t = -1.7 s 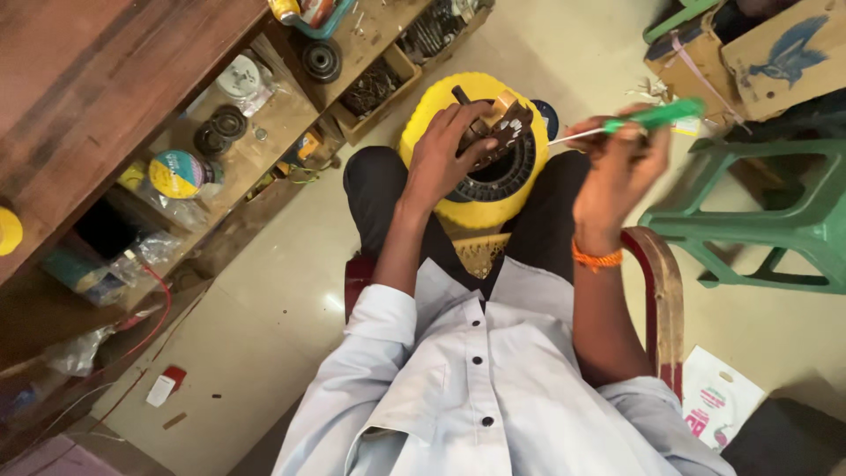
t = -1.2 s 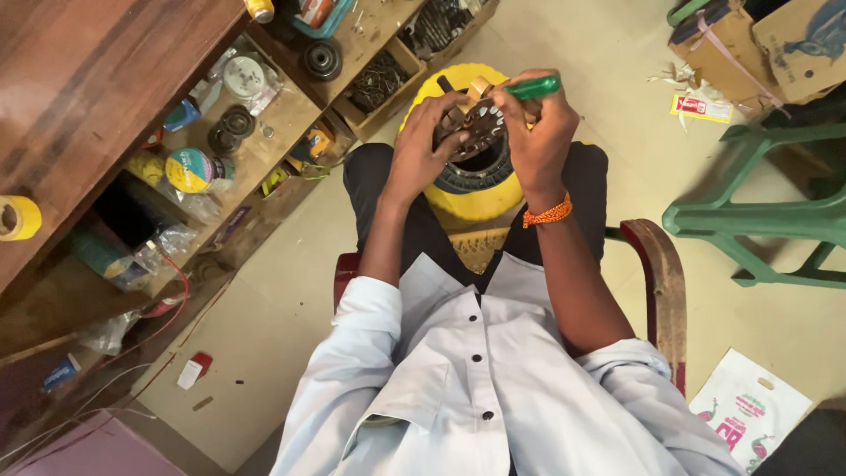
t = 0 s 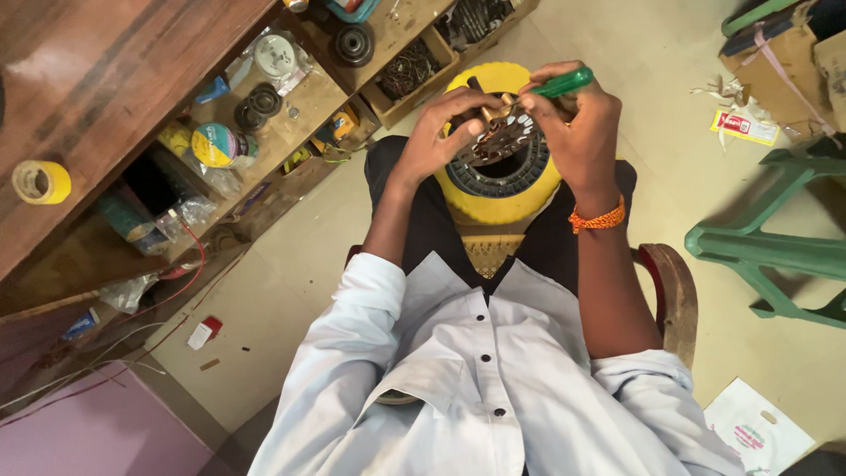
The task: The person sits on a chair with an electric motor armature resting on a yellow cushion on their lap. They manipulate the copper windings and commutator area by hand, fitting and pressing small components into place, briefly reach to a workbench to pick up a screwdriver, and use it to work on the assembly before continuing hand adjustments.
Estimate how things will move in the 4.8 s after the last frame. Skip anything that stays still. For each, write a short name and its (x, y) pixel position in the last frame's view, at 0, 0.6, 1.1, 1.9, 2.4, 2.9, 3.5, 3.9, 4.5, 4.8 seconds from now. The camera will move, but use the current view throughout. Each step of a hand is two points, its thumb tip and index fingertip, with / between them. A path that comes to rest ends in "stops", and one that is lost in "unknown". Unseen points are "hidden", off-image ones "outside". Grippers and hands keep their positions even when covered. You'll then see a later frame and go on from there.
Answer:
green-handled screwdriver: (553, 89) (521, 61) (519, 61) (558, 84) (555, 97) (558, 63) (524, 67) (548, 54) (634, 161) (590, 211)
motor armature with copper windings: (497, 131) (497, 128) (495, 129) (507, 124) (506, 122) (511, 121) (509, 123) (514, 117) (498, 129) (482, 132)
left hand: (484, 126)/(495, 107) (479, 100)/(498, 101) (508, 137)/(487, 87) (517, 127)/(505, 101) (519, 124)/(506, 98) (521, 125)/(510, 97) (522, 125)/(509, 98) (522, 125)/(512, 97) (497, 127)/(483, 105) (476, 128)/(463, 106)
right hand: (523, 94)/(536, 80) (505, 79)/(512, 68) (502, 83)/(511, 66) (531, 91)/(539, 79) (527, 100)/(537, 90) (538, 85)/(543, 68) (516, 93)/(525, 67) (527, 81)/(529, 63) (594, 162)/(601, 156) (560, 211)/(563, 207)

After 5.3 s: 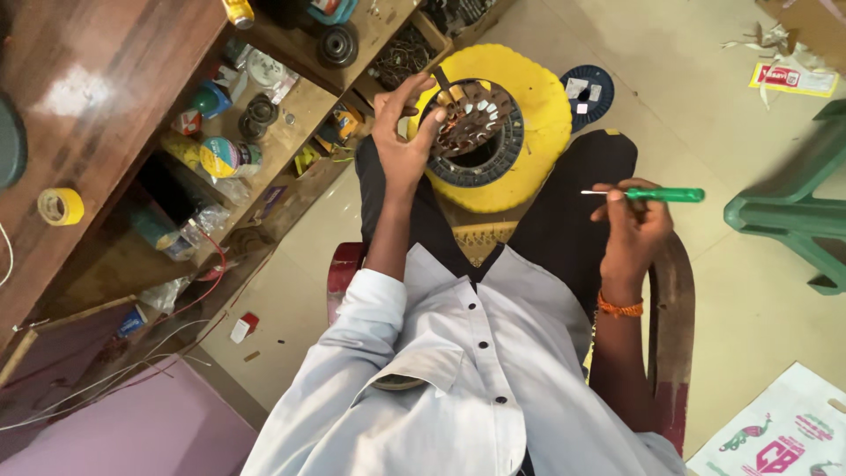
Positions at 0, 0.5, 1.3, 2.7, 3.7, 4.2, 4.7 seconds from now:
green-handled screwdriver: (650, 194) (705, 221) outside hidden hidden hidden hidden
motor armature with copper windings: (468, 122) (462, 120) (486, 118) (488, 107) (502, 116) (492, 119) (484, 117)
left hand: (443, 111)/(421, 76) (433, 108)/(430, 93) (400, 204)/(397, 196) (491, 114)/(473, 97) (474, 85)/(454, 47) (457, 95)/(450, 60) (479, 98)/(487, 88)
right hand: (614, 189)/(621, 183) (667, 210)/(677, 209) outside (565, 106)/(563, 113) (459, 43)/(458, 40) (519, 145)/(518, 142) (509, 125)/(505, 125)

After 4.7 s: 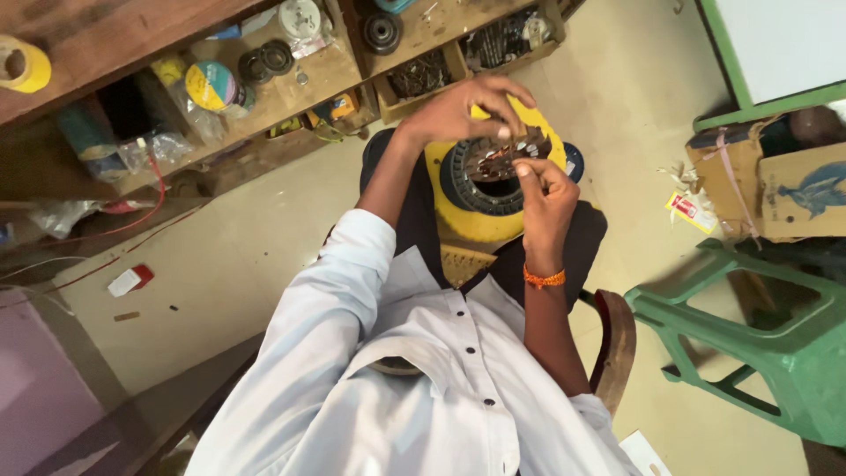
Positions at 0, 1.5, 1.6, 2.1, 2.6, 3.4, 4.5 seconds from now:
left hand: (504, 135)/(514, 129) (493, 158)/(489, 119) (505, 158)/(490, 124) (510, 152)/(495, 134) (500, 122)/(484, 70) (507, 169)/(506, 122) (495, 122)/(487, 89)
right hand: (520, 168)/(516, 167) (534, 223)/(526, 223) (557, 215)/(551, 214) (534, 71)/(535, 65) (495, 69)/(492, 68) (533, 208)/(528, 205) (499, 81)/(499, 75)

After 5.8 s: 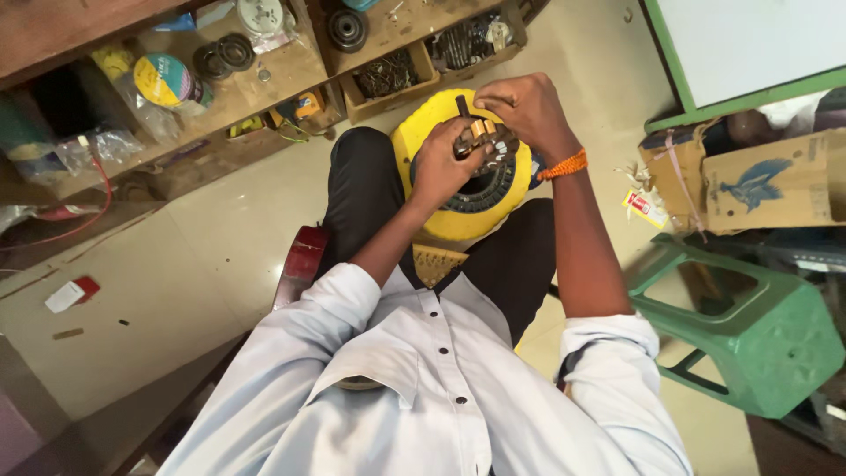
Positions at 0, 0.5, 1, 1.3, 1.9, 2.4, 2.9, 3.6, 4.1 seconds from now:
motor armature with copper windings: (481, 140) (475, 157) (480, 149) (483, 141) (484, 148) (480, 150) (482, 146) stops
left hand: (489, 149)/(476, 124) (470, 132)/(462, 96) (483, 164)/(475, 121) (482, 150)/(469, 126) (461, 121)/(451, 88) (476, 141)/(476, 93) (491, 146)/(481, 95) (489, 137)/(482, 113) (487, 138)/(480, 116)
right hand: (480, 99)/(480, 93) (485, 131)/(487, 125) (490, 198)/(489, 195) (518, 129)/(520, 121) (471, 104)/(470, 98) (526, 93)/(528, 92) (527, 143)/(529, 143) (518, 146)/(519, 149) (505, 152)/(506, 153)

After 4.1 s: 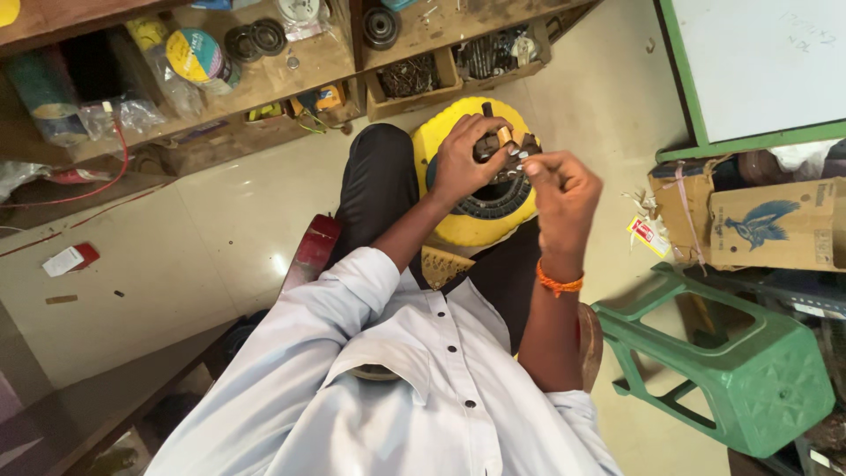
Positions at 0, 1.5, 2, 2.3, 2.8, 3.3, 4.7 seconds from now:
left hand: (509, 148)/(504, 126) (499, 168)/(502, 129) (499, 165)/(504, 134) (499, 154)/(498, 130) (498, 152)/(493, 123) (495, 154)/(489, 130) (494, 170)/(489, 134)
right hand: (527, 163)/(528, 165) (506, 235)/(495, 234) (501, 238)/(496, 234) (511, 236)/(515, 225) (494, 182)/(492, 168) (499, 190)/(495, 188) (502, 186)/(498, 187)

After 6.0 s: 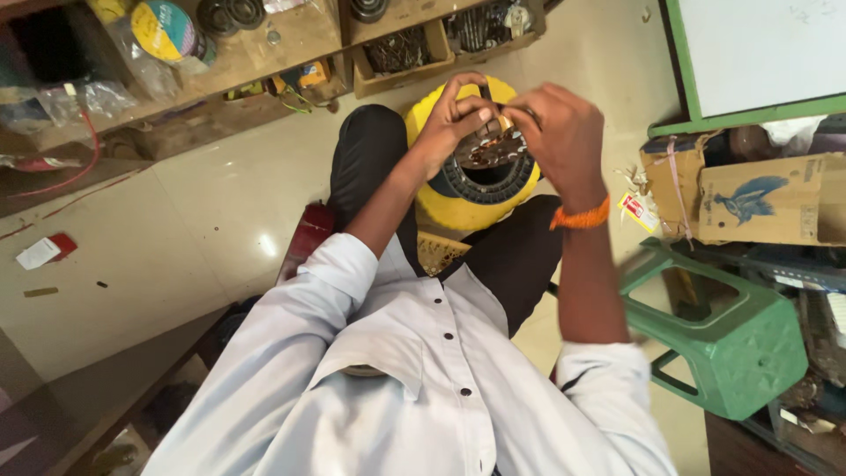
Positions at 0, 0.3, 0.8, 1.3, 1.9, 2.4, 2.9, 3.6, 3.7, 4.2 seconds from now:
left hand: (487, 112)/(484, 89) (486, 105)/(487, 94) (492, 137)/(479, 114) (498, 132)/(479, 91) (492, 109)/(498, 96) (500, 154)/(494, 116) (502, 139)/(491, 114) (476, 119)/(482, 95) (475, 117)/(483, 103) (497, 151)/(497, 125)
right hand: (508, 114)/(514, 109) (505, 146)/(505, 146) (537, 154)/(537, 149) (493, 85)/(488, 83) (527, 136)/(528, 137) (495, 193)/(492, 189) (512, 90)/(513, 83) (510, 143)/(511, 140) (503, 166)/(501, 165) (542, 156)/(537, 154)

